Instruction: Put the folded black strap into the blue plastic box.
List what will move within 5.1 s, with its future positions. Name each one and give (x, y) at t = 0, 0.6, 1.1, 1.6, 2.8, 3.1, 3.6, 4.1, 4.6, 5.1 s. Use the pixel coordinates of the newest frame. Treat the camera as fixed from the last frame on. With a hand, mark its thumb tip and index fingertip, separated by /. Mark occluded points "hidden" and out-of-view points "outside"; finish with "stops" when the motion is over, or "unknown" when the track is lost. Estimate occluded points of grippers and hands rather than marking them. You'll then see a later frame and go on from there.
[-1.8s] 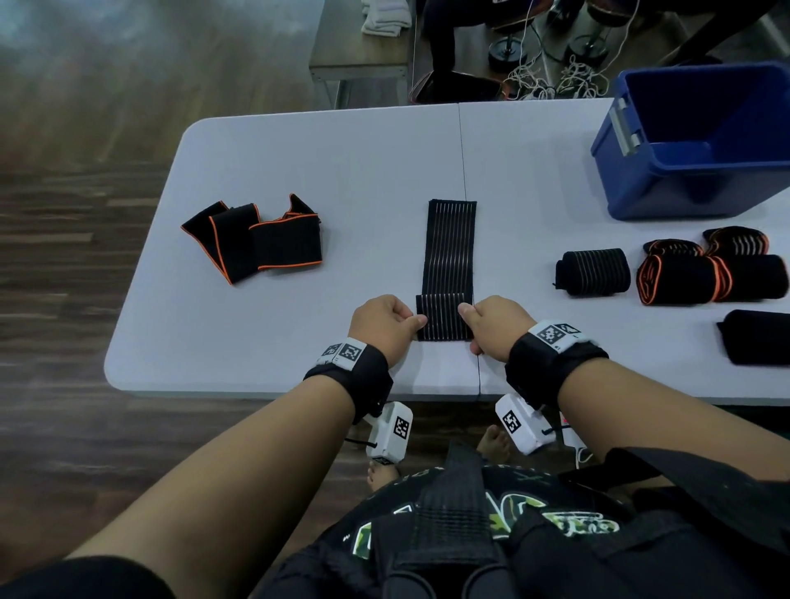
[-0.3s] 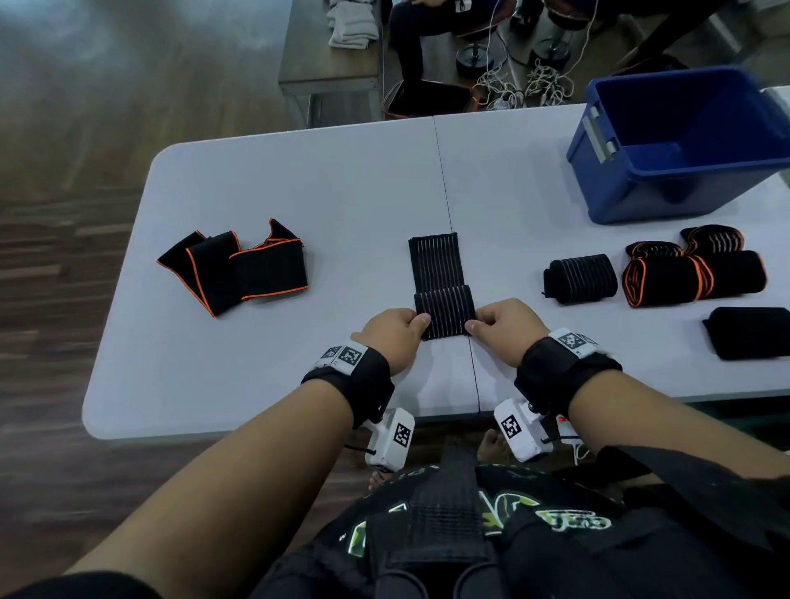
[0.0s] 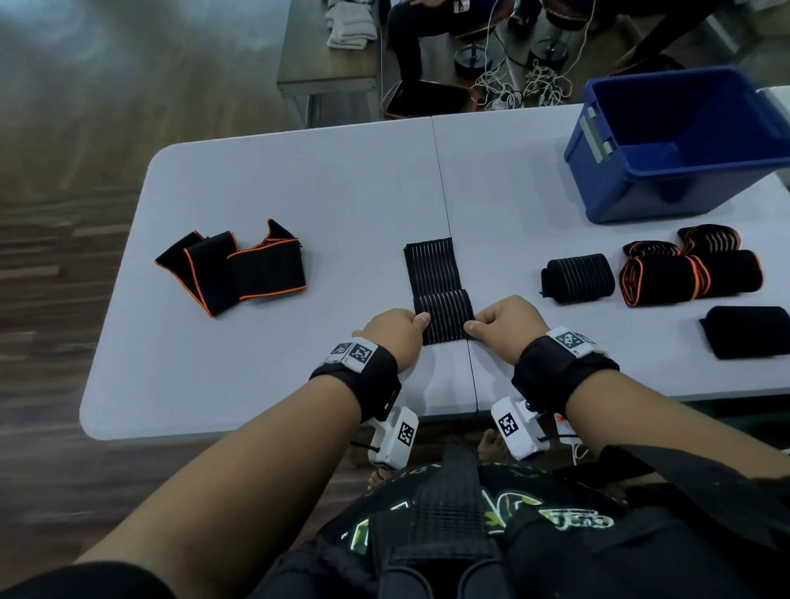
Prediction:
black strap with grey stripes: (438, 294) (437, 295) (439, 287) (439, 300) (588, 342) (653, 341) (669, 324) hidden hidden hidden
left hand: (423, 309)/(414, 341) (424, 309)/(419, 299) (428, 318)/(420, 306) (421, 289)/(408, 326) (570, 305)/(554, 302) (585, 286)/(582, 257) (569, 288)/(568, 257) (524, 265)/(509, 252) (251, 302)/(242, 297) (267, 273)/(234, 271)
right hand: (469, 325)/(488, 345) (465, 323)/(459, 291) (460, 319)/(455, 303) (464, 298)/(477, 325) (581, 356)/(624, 340) (647, 354)/(693, 343) (669, 337)/(706, 331) (621, 268)/(636, 264) (401, 297)/(409, 292) (363, 276)/(374, 274)

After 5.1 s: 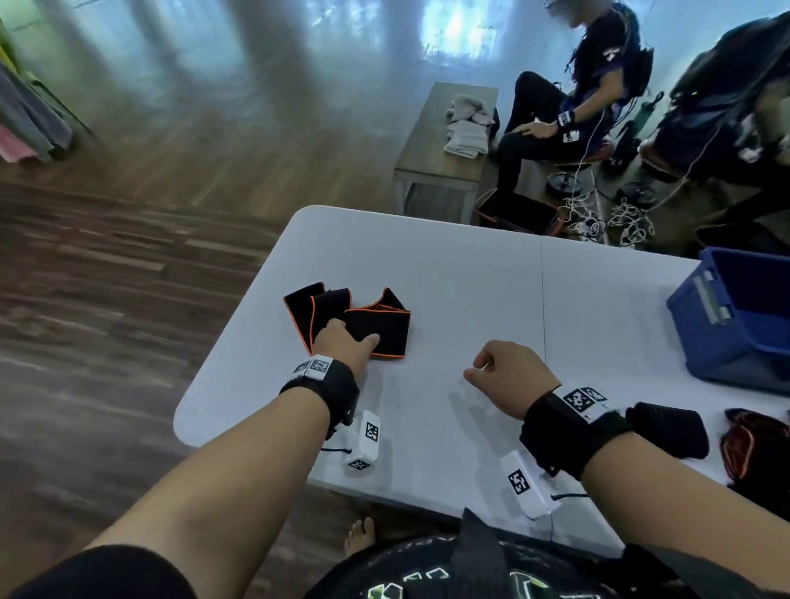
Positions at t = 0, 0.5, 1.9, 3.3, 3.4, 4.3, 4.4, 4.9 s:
long black strap with orange edges: (378, 330) (433, 324) (440, 364) (558, 256) (577, 250) (591, 297) (597, 295) (577, 268)
long black strap with orange edges: (315, 311) (315, 311) (336, 327) (485, 280) (527, 274) hidden hidden hidden
left hand: (375, 336)/(344, 326) (416, 329)/(412, 328) (330, 308)/(326, 296) (472, 193)/(490, 162) (501, 172)/(513, 153) (572, 171)/(603, 157) (591, 158)/(603, 149) (556, 216)/(576, 210)
right hand: (469, 368)/(478, 369) (497, 369)/(507, 349) (472, 337)/(468, 335) (549, 200)/(552, 158) (578, 177)/(573, 147) (628, 174)/(626, 160) (631, 174)/(636, 159) (665, 191)/(663, 175)

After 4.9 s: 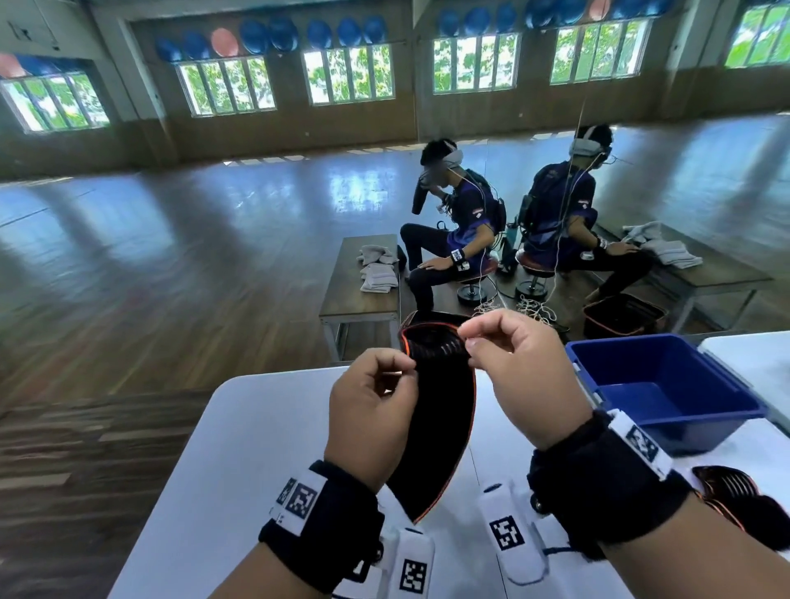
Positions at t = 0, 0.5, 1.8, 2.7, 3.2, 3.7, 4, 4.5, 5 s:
long black strap with orange edges: (437, 414) (437, 450) (435, 547) (425, 525) (426, 514) (427, 514) (428, 516) (424, 506) (421, 500)
left hand: (407, 376)/(414, 374) (424, 382)/(430, 365) (414, 475)/(411, 446) outside (411, 590)/(399, 567) (411, 598)/(406, 590) (414, 593)/(412, 585) outside/(413, 582) (409, 559)/(406, 595)
right hand: (472, 344)/(461, 338) (449, 392)/(452, 385) outside outside (456, 591)/outside (451, 598)/outside outside/(459, 579) (457, 598)/(452, 574) (458, 554)/(480, 587)

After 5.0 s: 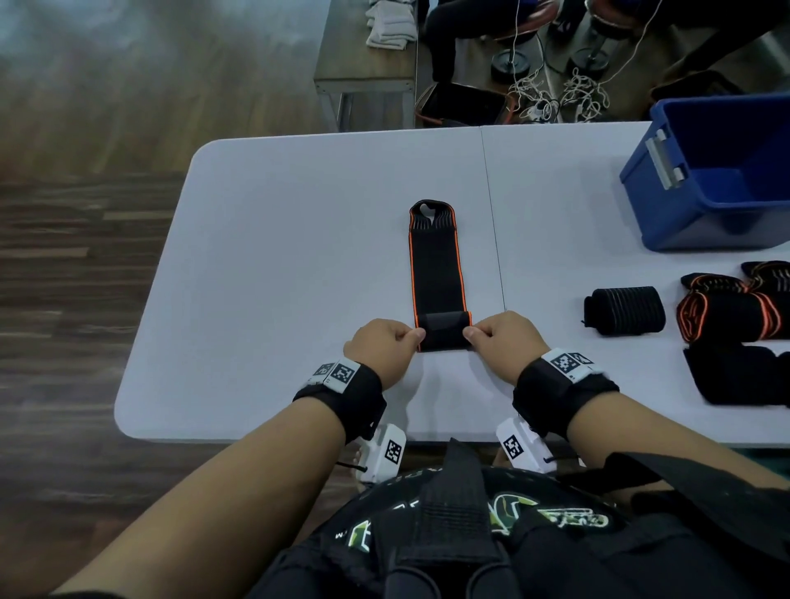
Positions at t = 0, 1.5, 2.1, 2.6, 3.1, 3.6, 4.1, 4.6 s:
long black strap with orange edges: (437, 278) (440, 277) (438, 285) (441, 280) (441, 266) (444, 293) (525, 369) (620, 397)
left hand: (420, 328)/(415, 355) (415, 309)/(414, 330) (420, 309)/(421, 300) (426, 315)/(424, 294) (425, 271)/(409, 299) (425, 293)/(414, 297) (508, 366)/(497, 350) (598, 391)/(596, 379)
right hand: (470, 327)/(490, 353) (468, 311)/(475, 336) (466, 311)/(464, 299) (462, 321)/(453, 301) (463, 273)/(470, 301) (463, 298)/(482, 324) (546, 386)/(556, 401) (645, 432)/(655, 418)

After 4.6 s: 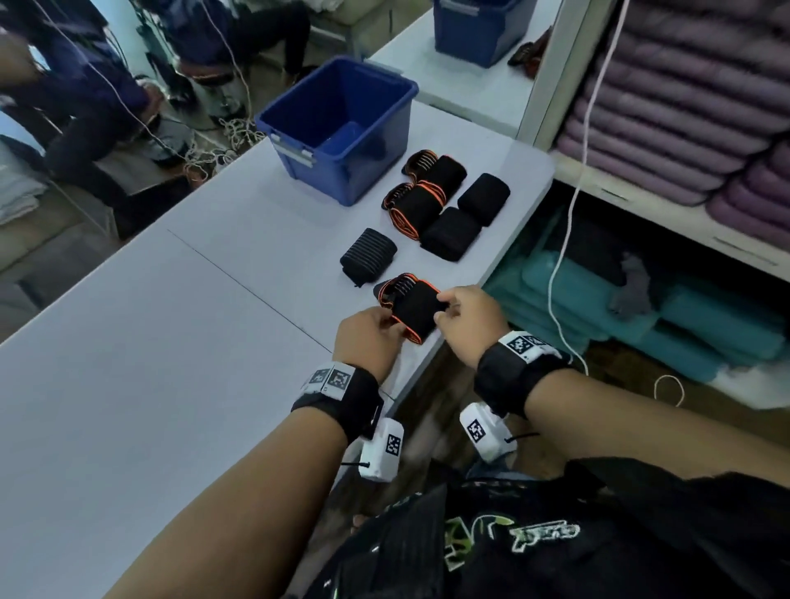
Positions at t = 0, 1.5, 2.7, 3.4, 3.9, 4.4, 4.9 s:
folded black strap: (484, 198) (480, 204) (417, 89) (328, 148) (349, 170) (350, 154) (350, 154)
long black strap with orange edges: (413, 308) (421, 274) stops
left hand: (396, 319)/(392, 313) (309, 131)/(289, 122) (310, 153)/(305, 156) (328, 155)/(312, 156) (329, 156)/(317, 158) (335, 158)/(305, 143) (332, 160)/(298, 147)
right hand: (440, 313)/(438, 300) (499, 202)/(466, 191) (422, 80)/(402, 65) (338, 146)/(316, 147) (350, 167)/(333, 175) (342, 146)/(315, 140) (464, 158)/(409, 152)

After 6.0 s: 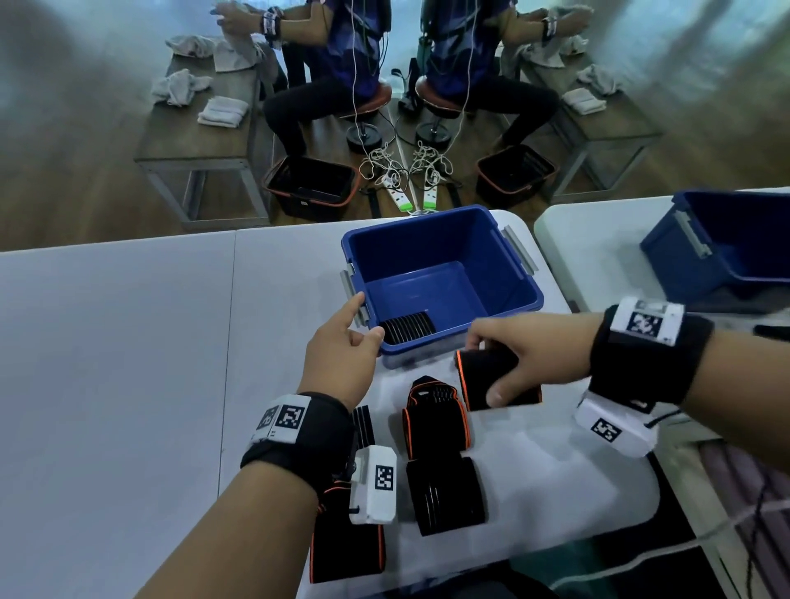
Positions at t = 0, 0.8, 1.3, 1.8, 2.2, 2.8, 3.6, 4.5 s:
folded black strap with orange edges: (494, 375) (396, 293) stops
folded black strap with orange edges: (434, 420) (434, 420) (434, 420) (434, 420) (426, 423) (445, 415) (408, 314) (409, 315)
right hand: (491, 403)/(474, 358) (396, 303)/(389, 284) (388, 303)/(388, 279) (450, 373)/(436, 341) (446, 448)/(420, 396) (459, 429)/(440, 386) (420, 315)/(399, 292) (434, 292)/(432, 264)

